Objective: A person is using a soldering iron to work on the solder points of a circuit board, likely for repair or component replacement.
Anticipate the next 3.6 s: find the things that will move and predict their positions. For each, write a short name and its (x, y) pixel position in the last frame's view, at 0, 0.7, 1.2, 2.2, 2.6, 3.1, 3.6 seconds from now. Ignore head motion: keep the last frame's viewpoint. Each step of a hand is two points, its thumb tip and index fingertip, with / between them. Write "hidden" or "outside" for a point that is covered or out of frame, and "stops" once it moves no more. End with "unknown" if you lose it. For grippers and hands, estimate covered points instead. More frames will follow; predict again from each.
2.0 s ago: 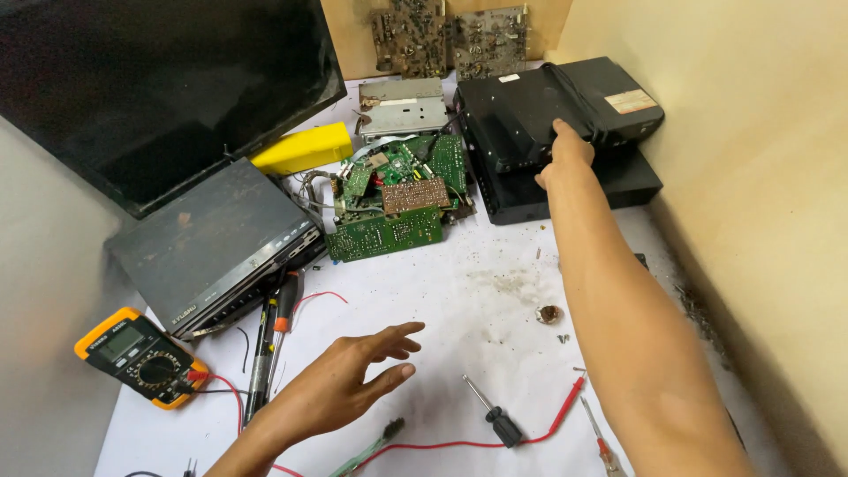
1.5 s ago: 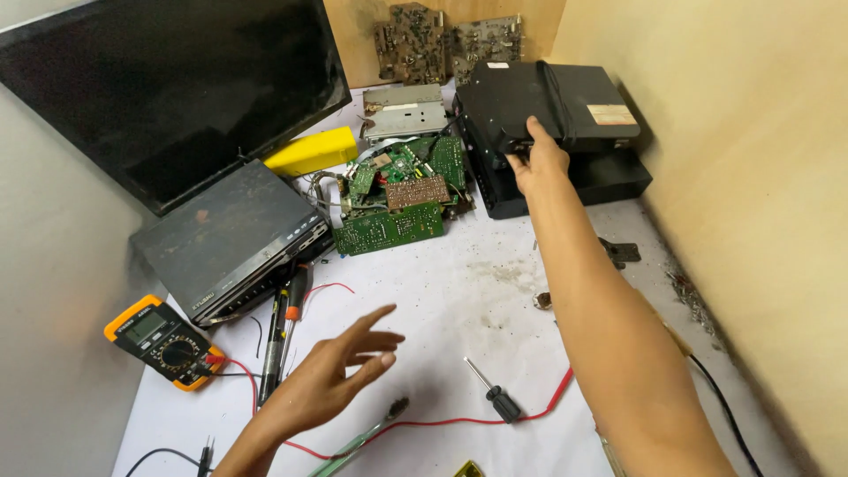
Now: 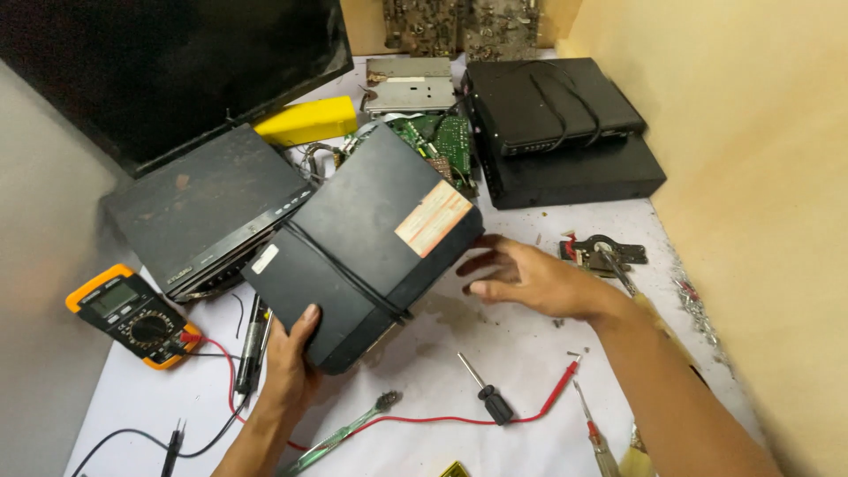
black set-top box with stickers: (364, 245) (435, 298) (433, 292) (428, 287) (417, 277) (354, 252) (358, 261)
plain black DVD player with power cord: (554, 103) (554, 103) (554, 103) (554, 103) (554, 103) (554, 103) (535, 110)
left hand: (312, 309)/(304, 287) (363, 344)/(369, 299) (378, 350)/(347, 283) (380, 344)/(351, 284) (355, 324)/(353, 287) (314, 304)/(303, 275) (327, 301)/(302, 274)
right hand: (475, 289)/(459, 251) (478, 332)/(473, 304) (463, 347)/(459, 308) (449, 354)/(458, 307) (446, 358)/(455, 313) (498, 170)/(524, 127) (492, 163)/(506, 120)

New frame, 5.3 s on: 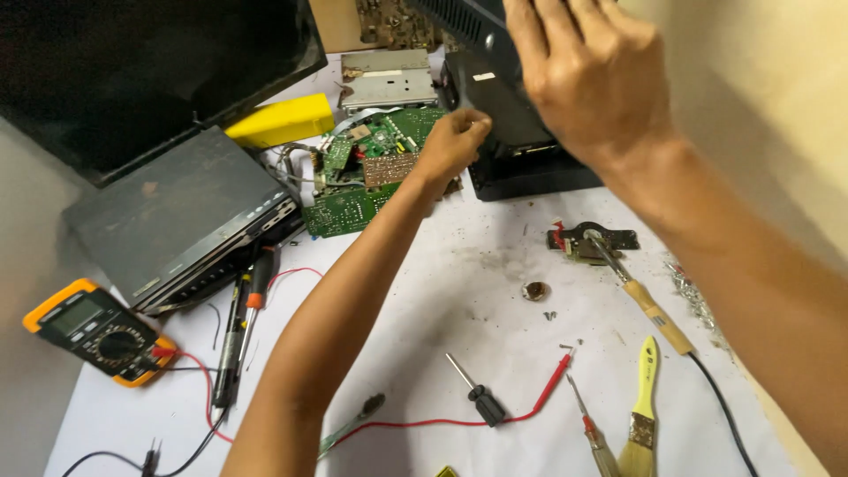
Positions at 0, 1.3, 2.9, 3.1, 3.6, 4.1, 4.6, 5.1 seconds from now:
plain black DVD player with power cord: (497, 24) (257, 385) (143, 261) (178, 281) (97, 294) (76, 296) (95, 284) (43, 314)
left hand: (487, 121)/(492, 124) (280, 366)/(266, 304) (76, 327)/(88, 300) (106, 332)/(113, 320) (141, 365)/outside (100, 359)/(41, 333) (127, 345)/(86, 355) (73, 353)/(13, 316)
right hand: outside (385, 296)/(389, 284) (498, 54)/(493, 96) (455, 99)/(465, 59) (376, 223)/(404, 219) (351, 256)/(376, 255) (283, 302)/(280, 303) (332, 298)/(333, 289)

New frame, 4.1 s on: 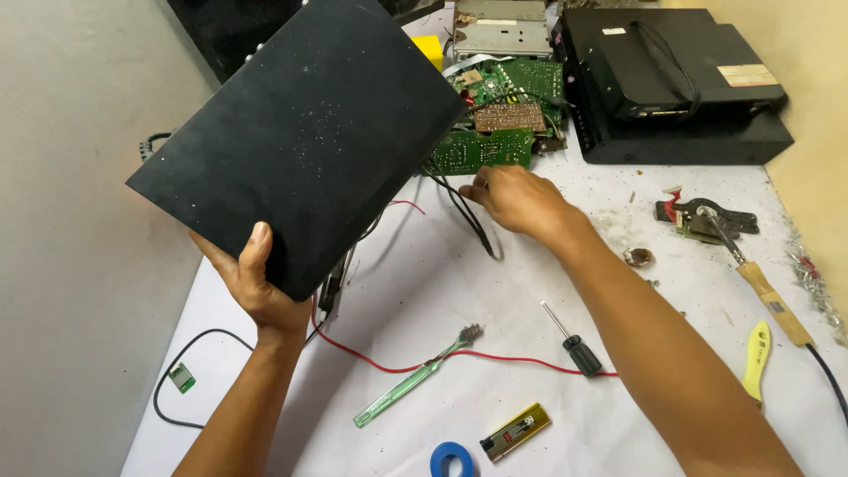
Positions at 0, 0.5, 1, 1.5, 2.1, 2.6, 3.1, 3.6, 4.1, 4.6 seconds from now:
plain black DVD player with power cord: (302, 143) (298, 146) (294, 147) (350, 260) (265, 6) (374, 104) (467, 187) (531, 13) (693, 37) (710, 57)
long green circuit board with gray wires: (480, 150) (480, 150) (480, 150) (480, 150) (480, 150) (480, 150) (480, 150) (480, 150) (484, 153) (487, 169)
left hand: (266, 229)/(223, 196) (271, 231)/(248, 227) (256, 214)/(209, 173) (199, 248)/(231, 203) (182, 3)/(186, 5) unknown
right hand: (463, 190)/(483, 196) (386, 227)/(386, 227) (459, 218)/(461, 210) (395, 33)/(388, 17) (451, 47)/(434, 49) unknown

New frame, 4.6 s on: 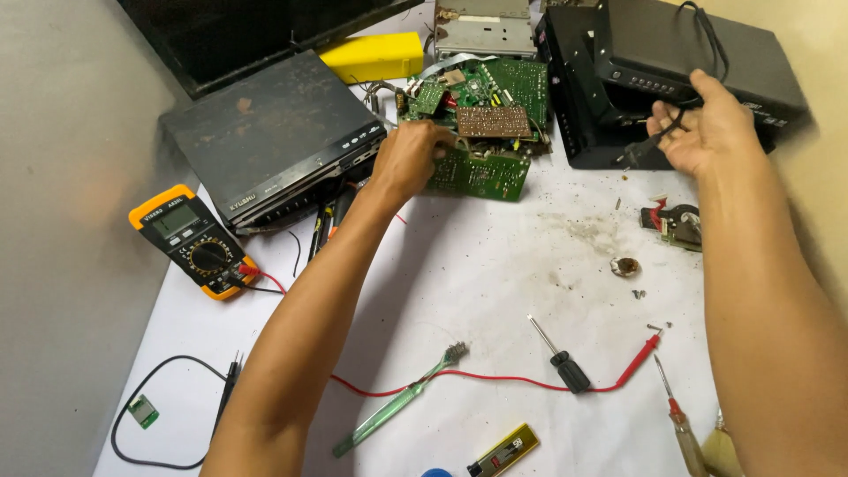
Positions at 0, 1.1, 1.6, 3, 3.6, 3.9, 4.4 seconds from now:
long green circuit board with gray wires: (470, 174) (476, 321) (479, 315) (479, 318) (472, 313) (472, 313) (487, 315)
stubby black screwdriver: (562, 360) (562, 360) (562, 360) (562, 360) (561, 363) (586, 347) (556, 252)
left hand: (438, 145)/(451, 144) (435, 299)/(440, 288) (433, 290)/(436, 279) (427, 284)/(435, 276) (414, 278)/(431, 264) (411, 273)/(430, 261) (456, 291)/(462, 267)
right hand: (690, 79)/(686, 88) (544, 333)/(546, 290) (544, 334)/(549, 290) (548, 343)/(553, 294) (558, 368)/(551, 303) (579, 344)/(568, 297) (552, 263)/(543, 227)

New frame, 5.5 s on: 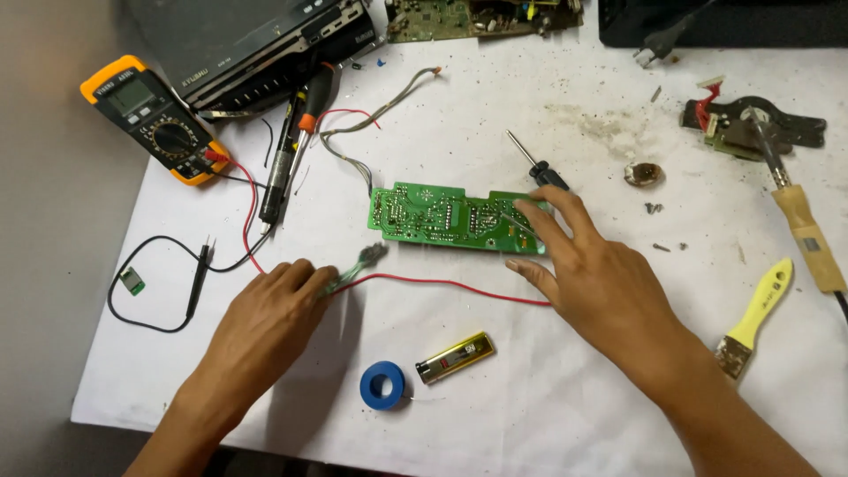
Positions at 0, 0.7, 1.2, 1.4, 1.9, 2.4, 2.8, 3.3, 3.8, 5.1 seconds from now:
long green circuit board with gray wires: (458, 219) (464, 225) (435, 226) (434, 218) (428, 221) (427, 222) stops
green toothbrush: (334, 282) (271, 280) stops
clear-handled tester screwdriver with red collar: (541, 238) (527, 251) (563, 221) (534, 224) (505, 232) (500, 230) (499, 236) (502, 236) (500, 233) (495, 222)
left hand: (325, 295)/(329, 283) (437, 255)/(448, 186) (438, 263)/(443, 203) (444, 250)/(445, 199) (451, 255)/(461, 205) (457, 252)/(462, 208) stops
right hand: (515, 265)/(526, 207) (521, 298)/(520, 208) (578, 260)/(544, 216) (576, 275)/(531, 229) (562, 294)/(528, 251) (560, 287)/(524, 249) (565, 300)/(519, 255) (559, 301)/(522, 254) (555, 293)/(527, 263) (549, 278)/(523, 248)

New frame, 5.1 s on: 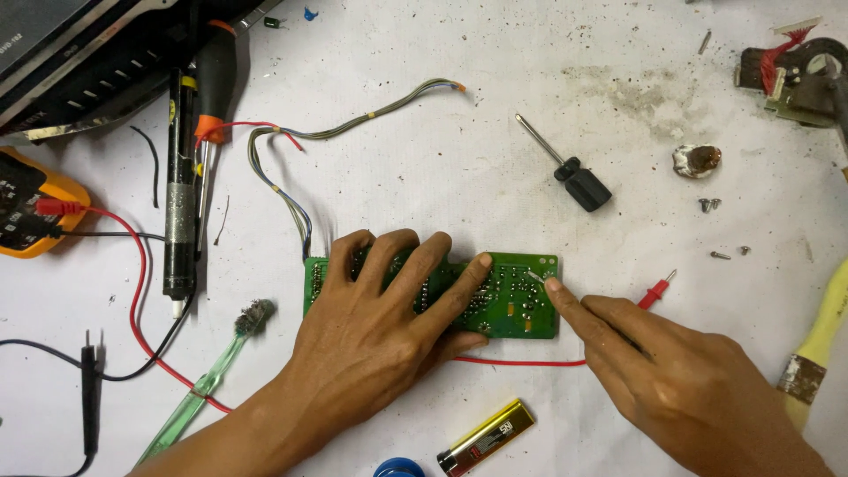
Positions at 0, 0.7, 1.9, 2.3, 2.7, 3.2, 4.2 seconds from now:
clear-handled tester screwdriver with red collar: (541, 281) (542, 278) (696, 248) (651, 243) (644, 246) (642, 244) (636, 259)
right hand: (603, 330)/(564, 291) (601, 327)/(556, 282) (699, 234)/(698, 224) (640, 238)/(650, 229) (631, 242)/(638, 232) (627, 238)/(635, 230) (622, 249)/(641, 241)

